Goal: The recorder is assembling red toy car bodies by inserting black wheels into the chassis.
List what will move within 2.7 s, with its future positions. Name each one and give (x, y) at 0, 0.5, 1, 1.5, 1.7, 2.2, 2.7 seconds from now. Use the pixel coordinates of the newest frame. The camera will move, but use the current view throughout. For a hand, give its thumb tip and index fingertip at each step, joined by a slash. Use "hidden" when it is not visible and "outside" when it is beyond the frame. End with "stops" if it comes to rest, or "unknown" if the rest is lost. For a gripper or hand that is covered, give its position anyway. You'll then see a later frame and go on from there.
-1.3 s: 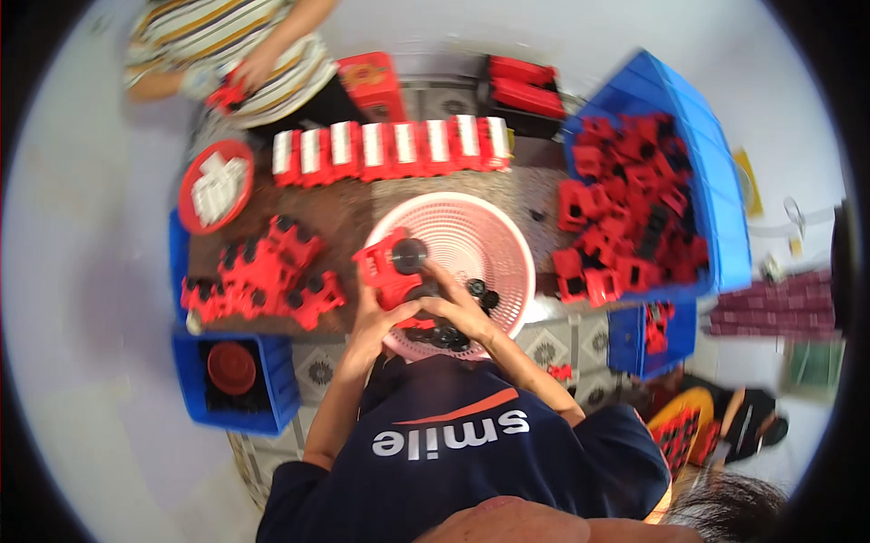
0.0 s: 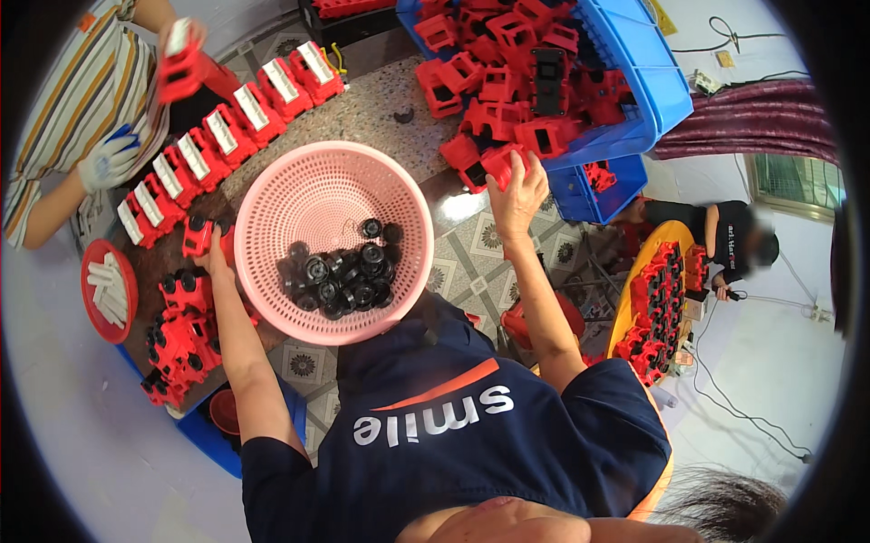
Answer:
red toy car body with black chassis: (545, 136) (535, 135) (338, 273) (303, 309) (307, 306) (324, 317) (323, 304)
black wheel pair on axle: hidden hidden hidden hidden (382, 234) (361, 249) (333, 271)
left hand: (218, 228)/(195, 243) (387, 163)/(361, 141) (343, 285)/(321, 264) (281, 316)/(278, 297) (295, 298)/(278, 284) (312, 284)/(299, 270) (330, 289)/(294, 274)
right hand: (496, 177)/(516, 152) (551, 126)/(554, 108) (374, 346)/(361, 345) (368, 223)/(373, 211) (373, 225)/(368, 220) (330, 302)/(298, 287) (332, 278)/(317, 238)

